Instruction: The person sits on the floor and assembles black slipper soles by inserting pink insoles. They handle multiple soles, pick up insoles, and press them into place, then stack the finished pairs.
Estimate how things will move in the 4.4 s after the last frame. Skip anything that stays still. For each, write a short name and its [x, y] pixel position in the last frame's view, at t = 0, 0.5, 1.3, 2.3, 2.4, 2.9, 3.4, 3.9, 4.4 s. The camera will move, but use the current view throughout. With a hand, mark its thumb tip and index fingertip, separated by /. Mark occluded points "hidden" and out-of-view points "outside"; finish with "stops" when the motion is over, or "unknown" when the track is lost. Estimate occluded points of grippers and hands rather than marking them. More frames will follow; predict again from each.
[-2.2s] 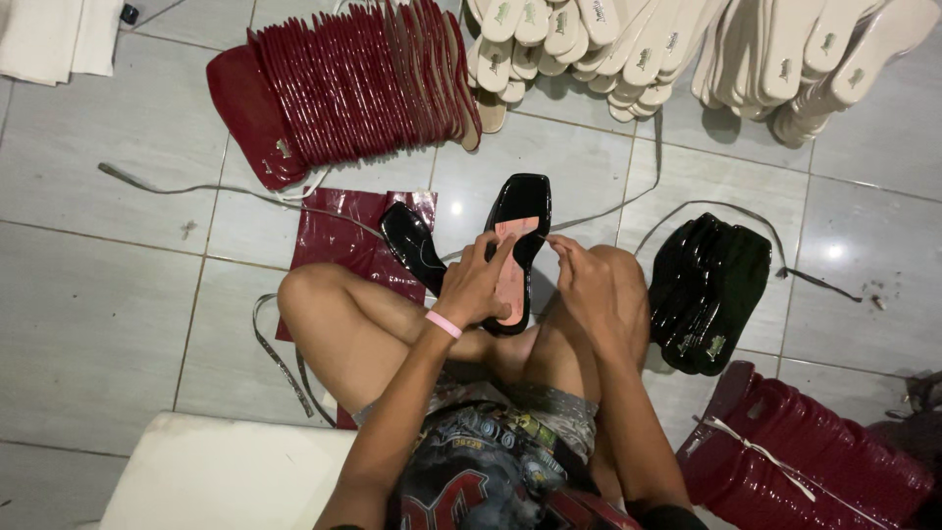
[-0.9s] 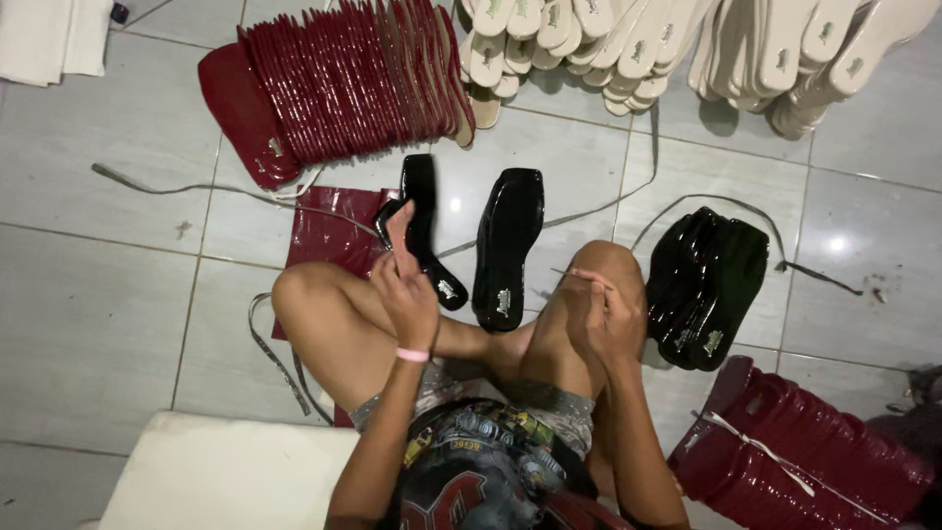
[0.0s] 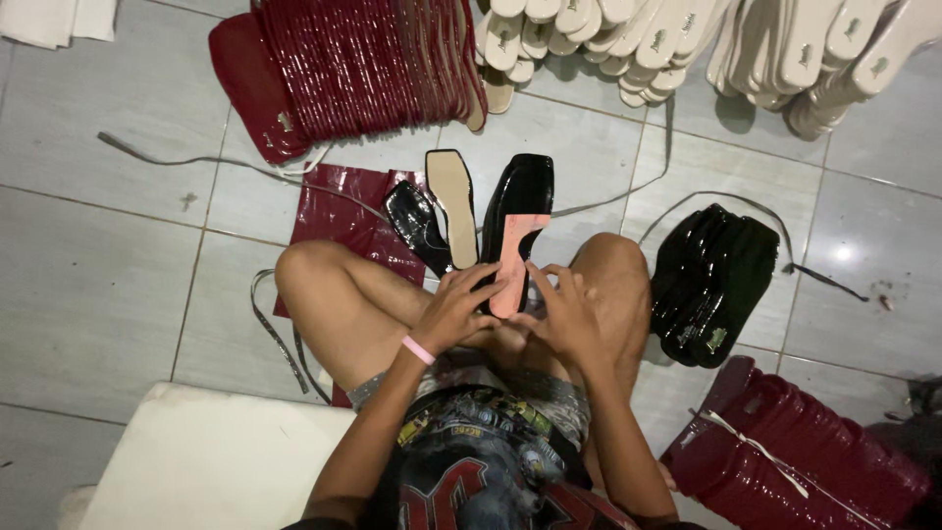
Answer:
pink shoe template: [512, 262] [507, 265] [506, 262] [508, 268] [507, 268] [503, 259] [505, 250] [413, 235] [498, 254]
thin marking pen: hidden hidden hidden [533, 237] [530, 238] [564, 253] [558, 268] [580, 261] hidden
glossy black sole: [521, 209] [521, 209] [521, 209] [521, 209] [521, 209] [521, 209] [521, 210] [424, 215] [397, 227]
left hand: [497, 325]/[505, 277] [498, 328]/[502, 274] [497, 324]/[502, 272] [497, 329]/[503, 280] [497, 328]/[502, 280] [521, 288]/[491, 259] [526, 279]/[488, 245] [445, 266]/[406, 249] [516, 302]/[475, 250]
right hand: [511, 320]/[527, 265] [517, 319]/[521, 264] [516, 322]/[521, 265] [543, 247]/[540, 233] [541, 258]/[534, 235] [585, 269]/[575, 258] [582, 276]/[570, 268] [605, 274]/[593, 267] [526, 302]/[531, 271]

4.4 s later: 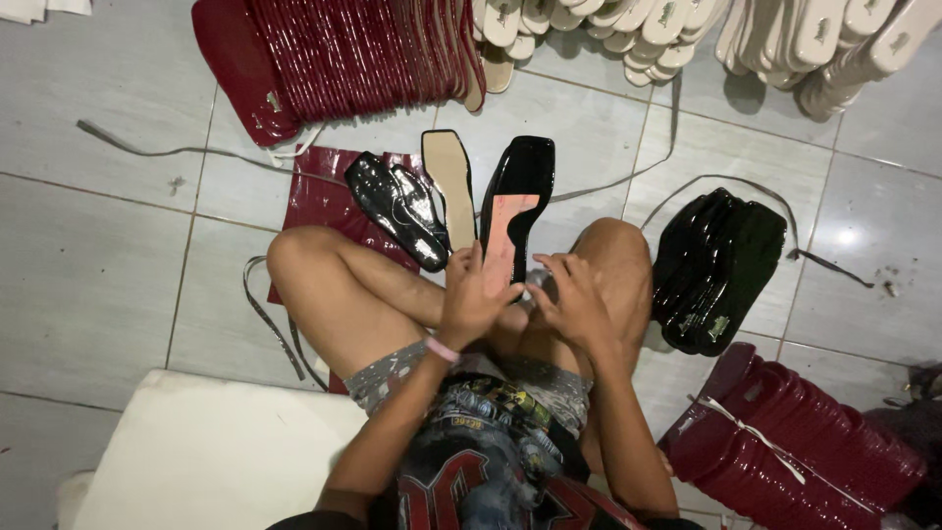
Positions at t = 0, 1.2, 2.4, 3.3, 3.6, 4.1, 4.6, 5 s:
pink shoe template: [502, 240] [505, 244] [506, 248] [512, 253] [513, 255] [513, 252] [506, 238] [487, 222]
thin marking pen: hidden hidden hidden [557, 221] [547, 221] [560, 252] [569, 255] [571, 257]
left hand: [519, 289]/[478, 235] [491, 301]/[494, 253] [489, 307]/[498, 259] [503, 294]/[516, 222] [502, 295]/[516, 224] [517, 291]/[518, 222] [523, 262]/[488, 223] [510, 257]/[473, 220]
right hand: [530, 290]/[536, 257] [510, 308]/[523, 245] [508, 311]/[522, 248] [571, 235]/[561, 226] [557, 230]/[552, 218] [581, 273]/[567, 255] [593, 263]/[581, 255] [599, 263]/[584, 256]

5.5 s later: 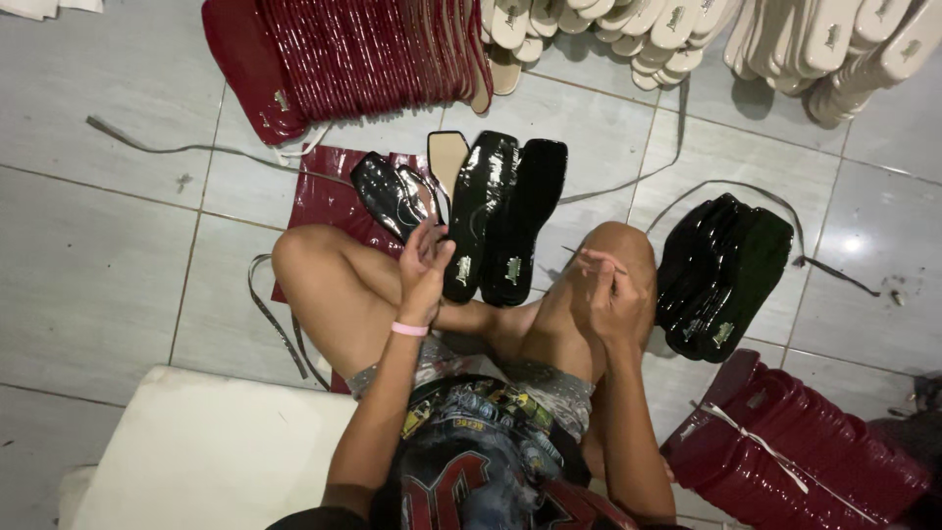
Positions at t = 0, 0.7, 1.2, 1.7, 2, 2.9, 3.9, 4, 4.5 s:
pink shoe template: [436, 215] [498, 234] [506, 243] [504, 244] [506, 243] [509, 248] [496, 229] [490, 226] [458, 217]
thin marking pen: [575, 252] hidden hidden hidden hidden [548, 216] [564, 258] [568, 257] [569, 251]
glossy black sole: [478, 213] [434, 202] stops
left hand: [450, 245]/[433, 219] [508, 267]/[480, 224] [487, 296]/[494, 249] [486, 296]/[498, 250] [487, 297]/[500, 252] [488, 307]/[510, 255] [508, 260]/[483, 235] [502, 257]/[478, 232] [484, 252]/[474, 240]
right hand: [605, 258]/[591, 251] [529, 290]/[537, 254] [509, 300]/[524, 245] [507, 302]/[520, 248] [509, 302]/[521, 248] [556, 223]/[552, 211] [589, 266]/[578, 257] [593, 265]/[579, 256] [597, 261]/[583, 255]

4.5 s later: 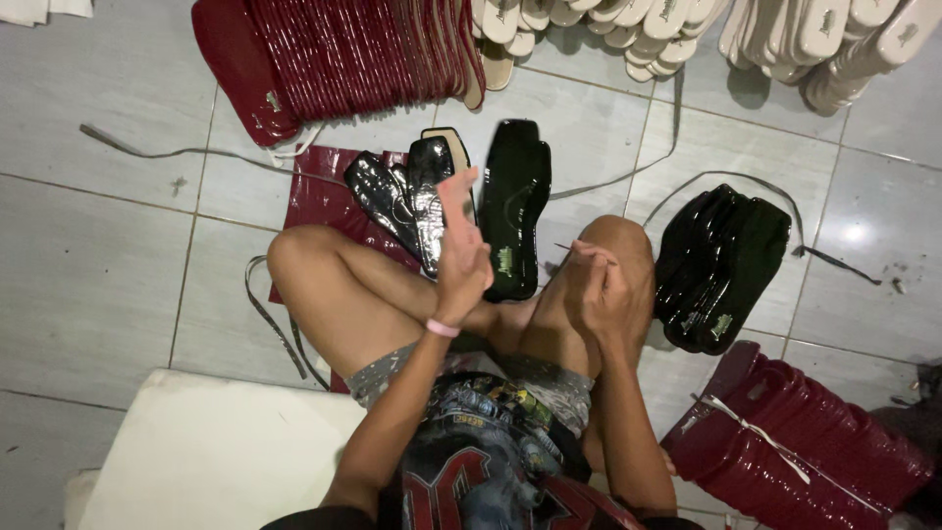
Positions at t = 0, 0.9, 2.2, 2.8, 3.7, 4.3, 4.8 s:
pink shoe template: [458, 216] [502, 240] [510, 249] [511, 250] stops
thin marking pen: [570, 247] hidden hidden hidden hidden [575, 242] [557, 225]
glossy black sole: [511, 206] [385, 194] stops
left hand: [485, 250]/[474, 239] [508, 261]/[486, 226] [498, 310]/[501, 253] [495, 308]/[500, 251] [495, 308]/[502, 251] [506, 286]/[511, 236] [506, 289]/[522, 223]
right hand: [599, 256]/[585, 251] [533, 270]/[532, 242] [512, 310]/[526, 247] [513, 308]/[526, 248] [511, 307]/[526, 249] [586, 243]/[575, 236] [564, 231]/[561, 220]

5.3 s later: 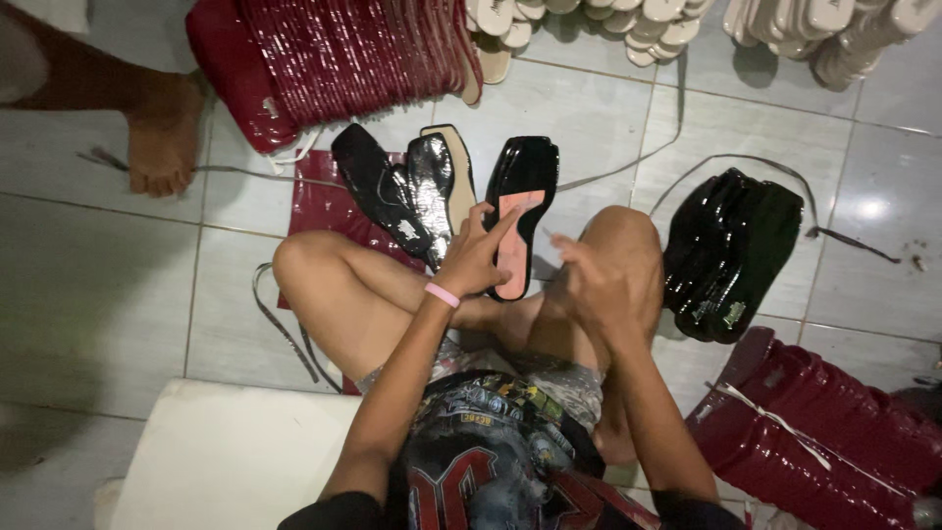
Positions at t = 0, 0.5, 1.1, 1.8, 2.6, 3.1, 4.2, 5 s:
pink shoe template: [512, 243] [499, 227] [392, 227] [498, 239] [499, 237] [500, 237] [505, 239] [500, 227]
thin marking pen: [553, 236] hidden hidden hidden hidden hidden [546, 210] [550, 227]
glossy black sole: [523, 193] [521, 198] [425, 200] [389, 198] stops
left hand: [508, 277]/[517, 208] [528, 256]/[480, 210] [439, 228]/[391, 209] [495, 296]/[482, 224] [487, 294]/[487, 239] [485, 296]/[491, 239] [496, 277]/[507, 206] [519, 259]/[498, 198]
right hand: [571, 261]/[557, 246] [634, 266]/[633, 258] [654, 268]/[670, 254] [526, 288]/[532, 241] [502, 296]/[515, 237] [501, 295]/[514, 238] [555, 214]/[547, 204] [573, 243]/[561, 232]

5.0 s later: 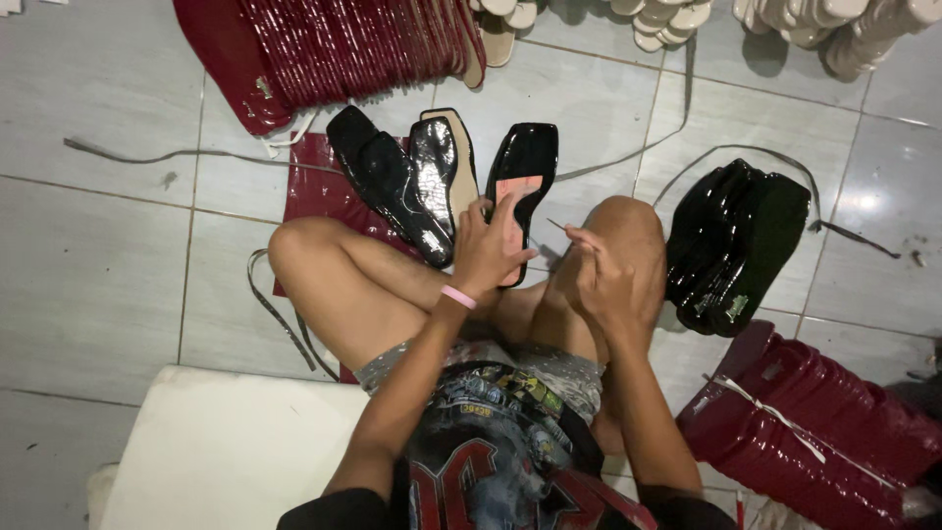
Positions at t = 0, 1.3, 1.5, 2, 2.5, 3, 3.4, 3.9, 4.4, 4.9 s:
pink shoe template: [509, 224] [371, 201] [430, 206] [505, 240] stops
thin marking pen: [562, 227] [571, 239] [575, 249] hidden hidden hidden hidden [562, 229] [544, 204] [565, 225]
glossy black sole: [523, 180] [425, 182] [400, 189] stops
left hand: [527, 258]/[509, 194] [407, 226]/[408, 227] [451, 226]/[451, 229] [492, 305]/[497, 245] [497, 296]/[496, 248] [497, 295]/[498, 248] [503, 280]/[498, 248] [505, 285]/[506, 220] [508, 283]/[509, 218] [511, 274]/[507, 213]
right hand: [585, 244]/[574, 232] [607, 249]/[592, 243] [615, 251]/[598, 259] [513, 303]/[528, 240] [512, 296]/[522, 238] [507, 295]/[522, 236] [510, 293]/[530, 233] [572, 221]/[566, 222] [555, 218]/[548, 202] [590, 250]/[580, 232]

